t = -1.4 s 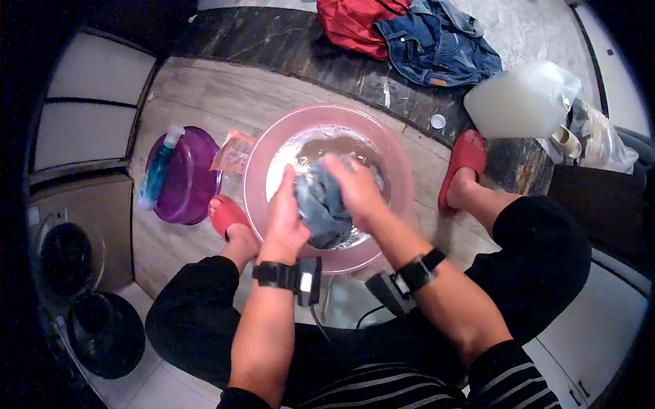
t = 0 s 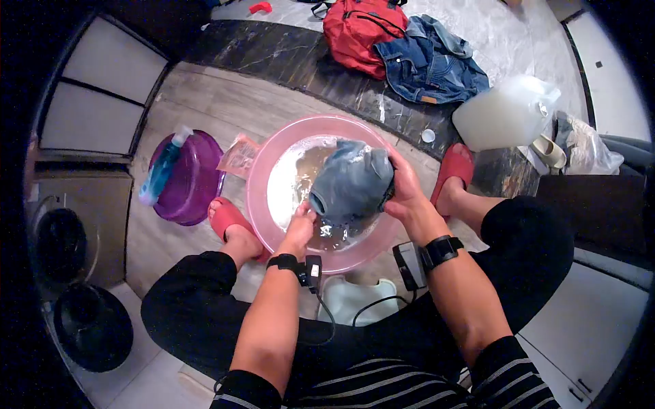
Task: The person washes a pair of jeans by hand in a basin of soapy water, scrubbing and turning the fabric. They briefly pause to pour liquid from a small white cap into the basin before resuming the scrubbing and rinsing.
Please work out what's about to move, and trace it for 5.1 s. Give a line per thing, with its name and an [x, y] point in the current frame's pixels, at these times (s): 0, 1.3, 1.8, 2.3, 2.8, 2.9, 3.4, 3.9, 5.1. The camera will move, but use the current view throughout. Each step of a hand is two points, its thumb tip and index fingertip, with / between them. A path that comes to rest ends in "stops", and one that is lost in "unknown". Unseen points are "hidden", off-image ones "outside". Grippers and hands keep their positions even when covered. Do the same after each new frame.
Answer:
wet light blue jeans: [351, 184] [312, 180] [321, 193] [307, 213] [308, 224] [316, 217] [340, 225] [356, 200] [318, 191]
left hand: [315, 210]/[318, 203] [248, 171]/[255, 137] [226, 209]/[239, 146] [113, 214]/[136, 125] [167, 174]/[176, 160] [183, 177]/[192, 170] [267, 218]/[274, 213] [319, 263]/[320, 246] [289, 171]/[313, 159]
right hand: [387, 145]/[364, 148] [362, 240]/[354, 230] [364, 176]/[347, 150] [367, 211]/[360, 178] [409, 236]/[399, 220] [412, 218]/[399, 203] [411, 169]/[403, 160] [415, 139]/[397, 141] [333, 173]/[328, 154]

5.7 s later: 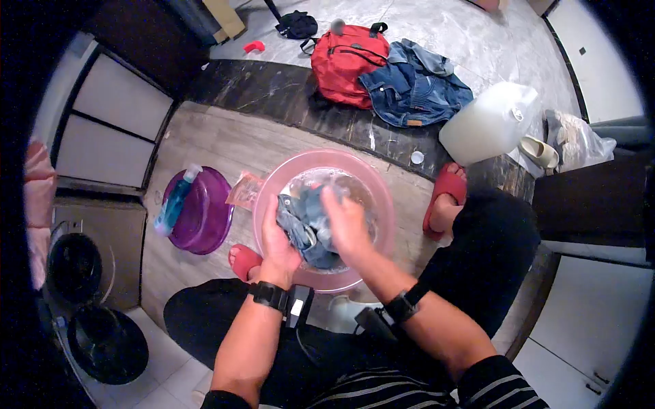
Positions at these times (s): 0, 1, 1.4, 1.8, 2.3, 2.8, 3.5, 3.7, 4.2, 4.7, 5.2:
wet light blue jeans: [307, 223] [309, 231] [322, 239] [326, 241] [325, 236] [330, 230] [330, 217] [315, 217] [301, 224] [322, 216] [332, 242]
left hand: [276, 192]/[305, 188] [281, 195]/[308, 191] [294, 200]/[319, 198] [296, 203]/[320, 200] [284, 202]/[311, 202] [294, 215]/[305, 220] [296, 230]/[299, 213] [273, 220]/[287, 197] [255, 209]/[277, 189] [290, 207]/[310, 196] [311, 206]/[325, 209]
right hand: [323, 191]/[315, 190] [319, 187]/[312, 191] [325, 183]/[313, 193] [329, 182]/[311, 202] [345, 177]/[337, 188] [359, 168]/[332, 182] [373, 159]/[350, 179] [356, 169]/[341, 183] [340, 236]/[336, 208] [347, 191]/[344, 170] [329, 182]/[317, 198]

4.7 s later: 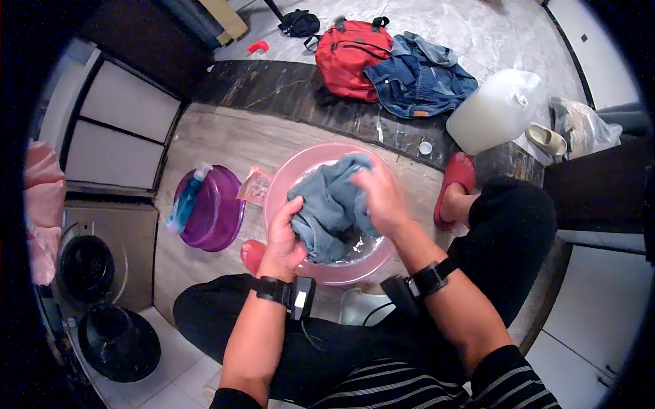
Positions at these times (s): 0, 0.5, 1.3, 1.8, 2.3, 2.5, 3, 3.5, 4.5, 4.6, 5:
wet light blue jeans: [330, 204] [341, 231] [330, 214] [336, 227] [339, 234] [334, 221] [322, 224] [327, 235] [327, 243] [332, 255] [335, 255]
left hand: [298, 196]/[317, 186] [319, 195]/[333, 198] [301, 187]/[305, 190] [321, 219]/[309, 217] [326, 224]/[318, 222] [322, 221]/[317, 216] [311, 226]/[315, 214] [308, 225]/[328, 225] [309, 221]/[327, 223] [321, 225]/[334, 230] [319, 224]/[331, 224]
right hand: [354, 178]/[350, 158] [337, 172]/[326, 188] [341, 172]/[359, 171] [344, 209]/[355, 202] [345, 204]/[352, 203] [341, 183]/[342, 184] [326, 198]/[329, 192] [315, 232]/[321, 219] [320, 241]/[319, 227] [326, 229]/[331, 221] [324, 218]/[336, 211]

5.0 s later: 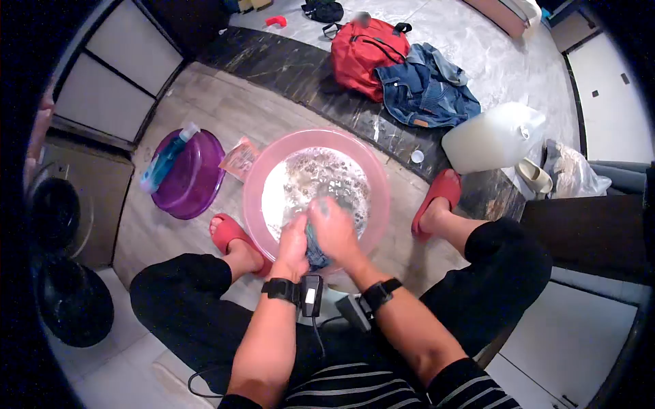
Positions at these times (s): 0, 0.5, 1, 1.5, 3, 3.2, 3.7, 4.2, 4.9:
wet light blue jeans: [315, 243] [323, 237] [329, 200] [331, 205] [324, 193] [324, 187] [315, 178] [292, 195] [265, 225]
small white cap: [417, 156] [417, 156] [417, 156] [417, 156] [417, 156] [417, 156] [418, 158] [370, 107] [275, 205]
left hand: [305, 208]/[317, 210] [309, 206]/[319, 208] [285, 186]/[289, 193] [303, 223]/[296, 212] [269, 187]/[285, 187] [271, 184]/[285, 183] [267, 176]/[282, 177] [271, 188]/[295, 184] [256, 209]/[280, 204]
right hand: [312, 203]/[323, 198] [329, 185]/[331, 197] [388, 155]/[368, 165] [381, 156]/[353, 168] [411, 150]/[418, 151] [418, 162]/[433, 159] [413, 159]/[424, 153] [364, 118]/[369, 99] [284, 219]/[262, 189]

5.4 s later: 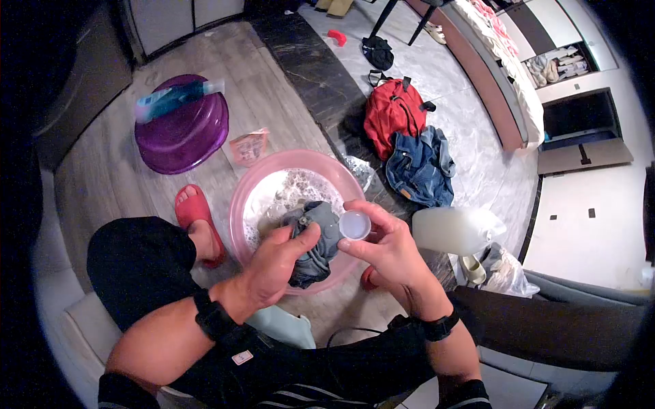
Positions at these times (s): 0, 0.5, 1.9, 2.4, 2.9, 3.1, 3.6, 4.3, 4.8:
wet light blue jeans: [314, 240] [329, 231] [337, 236] [335, 227] [332, 247] [341, 257] [336, 253] [344, 252] [339, 252]
small white cap: [354, 225] [415, 200] [398, 218] stops
left hand: [314, 225]/[331, 222] [314, 218]/[326, 218] [335, 210]/[343, 215] [337, 190]/[325, 201] [347, 195]/[341, 207] [351, 202]/[348, 216] [346, 197]/[352, 216] [354, 191]/[359, 206] [347, 193]/[352, 206]
right hand: [343, 246]/[345, 208] [404, 202]/[411, 190] [359, 227]/[347, 224] [355, 211]/[354, 219] [348, 203]/[340, 211] [353, 201]/[350, 208] [347, 198]/[344, 203] [359, 196]/[353, 211] [354, 201]/[354, 214]

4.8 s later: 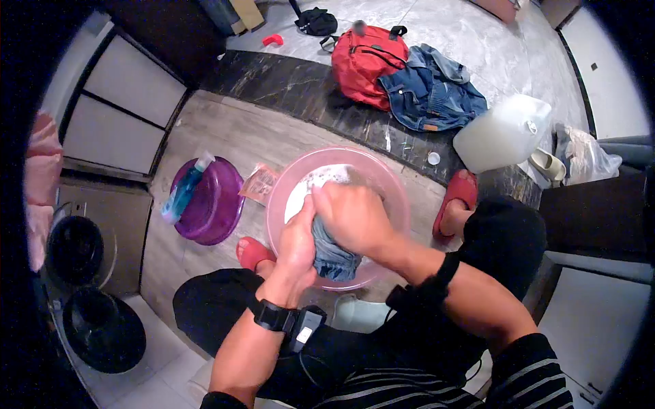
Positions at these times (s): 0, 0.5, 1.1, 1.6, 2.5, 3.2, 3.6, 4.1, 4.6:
wet light blue jeans: [332, 251] [331, 250] [327, 254] [328, 255] [334, 218] [327, 247] [333, 247] stops
left hand: [307, 194]/[329, 197] [304, 196]/[331, 197] [303, 193]/[327, 193] [306, 198]/[334, 199] [287, 188]/[321, 188] [310, 188]/[317, 183] [320, 194]/[323, 180] [316, 194]/[321, 179] [318, 190]/[323, 174]
right hand: [314, 198]/[329, 206] [318, 214]/[334, 216] [317, 226]/[333, 232] [320, 211]/[336, 216] [339, 186]/[336, 193] [317, 208]/[329, 219] [320, 190]/[335, 201] [322, 200]/[331, 201] [323, 190]/[337, 199]

